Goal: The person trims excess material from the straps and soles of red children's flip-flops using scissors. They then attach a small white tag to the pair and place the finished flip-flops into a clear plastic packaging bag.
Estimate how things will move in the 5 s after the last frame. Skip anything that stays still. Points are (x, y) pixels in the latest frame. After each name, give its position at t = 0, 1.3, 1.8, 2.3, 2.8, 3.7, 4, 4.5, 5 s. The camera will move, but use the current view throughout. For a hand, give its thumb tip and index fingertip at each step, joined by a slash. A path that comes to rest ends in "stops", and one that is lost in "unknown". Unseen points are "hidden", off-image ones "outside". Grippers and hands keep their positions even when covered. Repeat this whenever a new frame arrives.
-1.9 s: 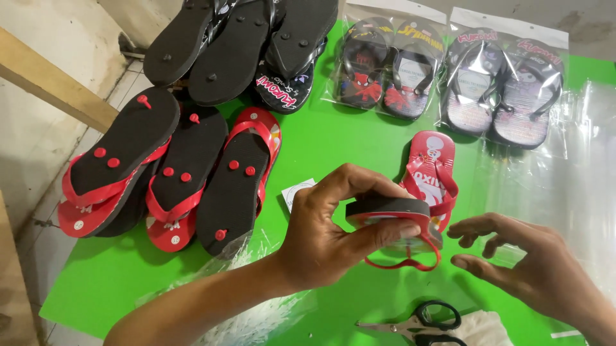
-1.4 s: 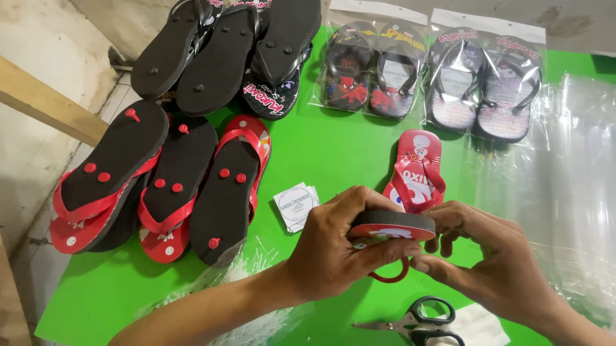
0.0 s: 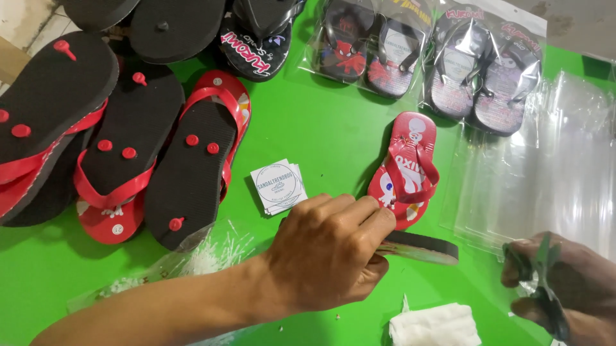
red children's flip-flop: (404, 248) (331, 184) (330, 186) (334, 183) (343, 196) (407, 198) (415, 223) (417, 232) (417, 240)
black-handled scissors: (539, 284) (463, 226) (465, 226) (472, 228) (469, 235) (475, 245) (478, 243) (491, 258) (496, 263)
left hand: (369, 252)/(375, 234) (390, 226)/(394, 202) (374, 226)/(379, 213) (382, 224)/(386, 209) (382, 240)/(388, 223) (391, 211)/(385, 179) (411, 234)/(424, 183) (418, 241)/(424, 196) (413, 246)/(424, 220)
right hand: (517, 266)/(508, 273) (417, 258)/(449, 202) (430, 238)/(454, 217) (445, 239)/(457, 223) (431, 260)/(447, 224) (432, 266)/(449, 211) (438, 286)/(456, 224) (438, 288)/(458, 231) (441, 295)/(463, 235)

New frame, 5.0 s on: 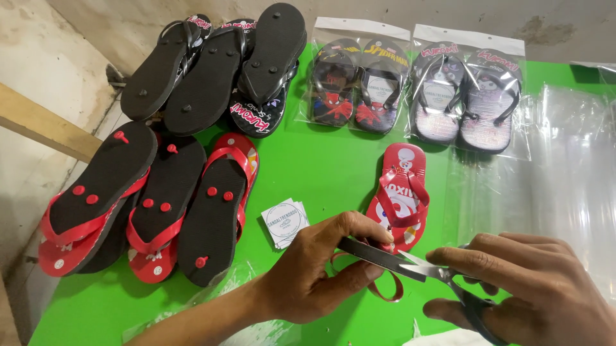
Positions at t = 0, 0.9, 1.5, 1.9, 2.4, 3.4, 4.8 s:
red children's flip-flop: (379, 260) (390, 274) (396, 279) (400, 283) (400, 279) (325, 189) (362, 190)
black-handled scissors: (447, 275) (459, 289) (464, 288) (481, 294) (485, 285) (441, 311) (443, 310)
left hand: (376, 266)/(384, 243) (385, 280)/(390, 260) (386, 286)/(390, 265) (387, 294)/(391, 274) (383, 293)/(387, 269) (310, 160)/(315, 168) (351, 224)/(328, 194)
right hand: (425, 312)/(433, 254) (435, 312)/(456, 273) (452, 338)/(466, 275) (482, 345)/(488, 282) (479, 345)/(484, 273) (470, 332)/(439, 291) (419, 235)/(409, 212)

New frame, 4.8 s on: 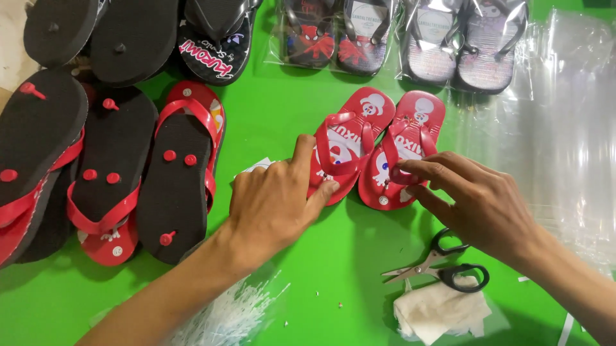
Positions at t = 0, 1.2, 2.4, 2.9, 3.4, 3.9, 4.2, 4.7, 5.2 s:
red children's flip-flop: (402, 150) (404, 144) (405, 143) (405, 143) (411, 144) (408, 139) stops
small white square label: hidden hidden (271, 182) (359, 171) (418, 141) (410, 144) (410, 146) (403, 145) (408, 142)
left hand: (337, 184)/(309, 151) (354, 199)/(328, 172) (270, 202)/(254, 171) (352, 176)/(331, 187) (398, 220)/(395, 196) (391, 193)/(390, 203) (397, 195)/(395, 195) (394, 194)/(391, 199) (400, 193)/(393, 198)
right hand: (412, 191)/(402, 167) (427, 188)/(412, 171) (413, 210)/(401, 190) (415, 218)/(408, 169) (428, 129)/(422, 113) (407, 147)/(410, 128) (402, 195)/(399, 137) (402, 193)/(399, 148) (408, 190)/(403, 125)

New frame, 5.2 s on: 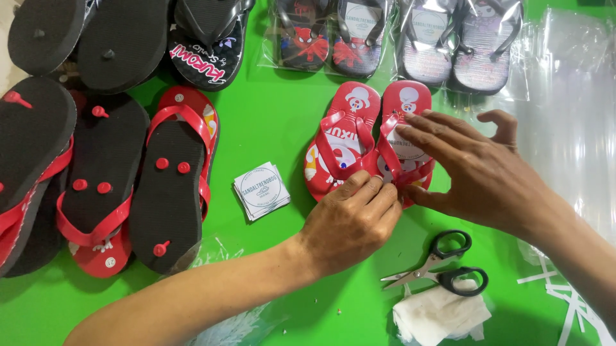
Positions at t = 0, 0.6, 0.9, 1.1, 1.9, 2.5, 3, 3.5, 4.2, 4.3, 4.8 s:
left hand: (396, 198)/(389, 203) (390, 197)/(390, 201) (394, 199)/(390, 201) (389, 199)/(391, 198) (390, 198)/(389, 203) (392, 197)/(392, 200) (392, 198)/(392, 198) (393, 199)/(397, 193) (393, 200)/(396, 198) stops
right hand: (404, 194)/(399, 128) (401, 198)/(398, 150) (404, 197)/(399, 148) (413, 201)/(418, 126) (401, 201)/(411, 136) (402, 197)/(406, 165) (406, 185)/(404, 150) (402, 191)/(396, 147) (411, 178)/(399, 141) (412, 182)/(401, 132) (401, 186)/(395, 145)

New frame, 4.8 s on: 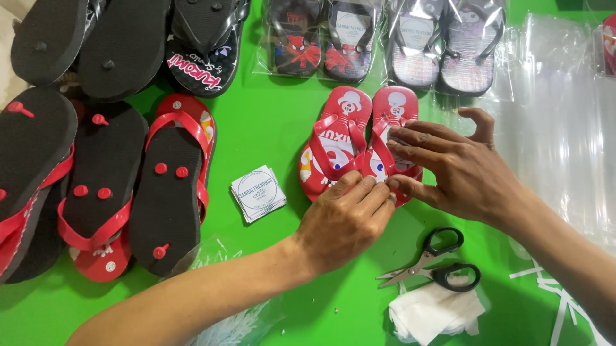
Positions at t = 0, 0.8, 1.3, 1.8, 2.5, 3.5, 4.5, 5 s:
red children's flip-flop: (336, 140) (340, 117) (335, 137) stops
red children's flip-flop: (393, 144) (385, 156) stops
thin white plastic tag fastener: hidden hidden hidden hidden (282, 249) (381, 158) (392, 153) (398, 163)
left hand: (385, 197)/(385, 197) (358, 150)/(350, 148) (290, 199)/(284, 184) outside/(185, 297) (258, 307)/(225, 261) (352, 168)/(342, 131) (368, 154)/(363, 139) (357, 168)/(359, 148)
right hand: (392, 185)/(385, 146) (402, 195)/(386, 179) (385, 223)/(376, 208) (258, 281)/(261, 273) (291, 240)/(294, 236) (420, 174)/(417, 169) (422, 167)/(416, 166) (434, 202)/(437, 155)

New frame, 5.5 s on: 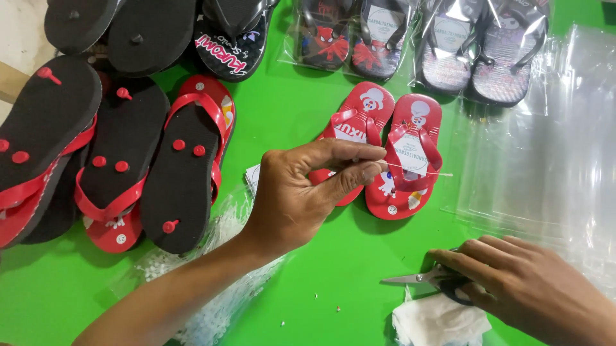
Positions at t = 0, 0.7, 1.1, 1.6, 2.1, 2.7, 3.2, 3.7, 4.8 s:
black-handled scissors: (433, 277) (424, 187) (451, 175) (436, 192) (427, 201) (427, 200) (424, 203) (420, 207) (415, 205)
thin white plastic tag fastener: (416, 170) (403, 200) (403, 196) (395, 187) (391, 180) (390, 184) (391, 190) (397, 202) (385, 202)
left hand: (375, 174)/(380, 154) (397, 214)/(403, 200) (396, 205)/(400, 180) (386, 195)/(389, 179) (381, 191)/(387, 176) (383, 185)/(387, 178) (381, 190)/(385, 183) (383, 196)/(386, 188) (384, 195)/(383, 186)
right hand: (459, 292)/(433, 252) (408, 219)/(426, 157) (417, 207)/(434, 158) (412, 229)/(441, 169) (431, 213)/(432, 181) (435, 212)/(433, 183) (422, 216)/(425, 184) (398, 225)/(415, 183) (386, 228)/(415, 188)

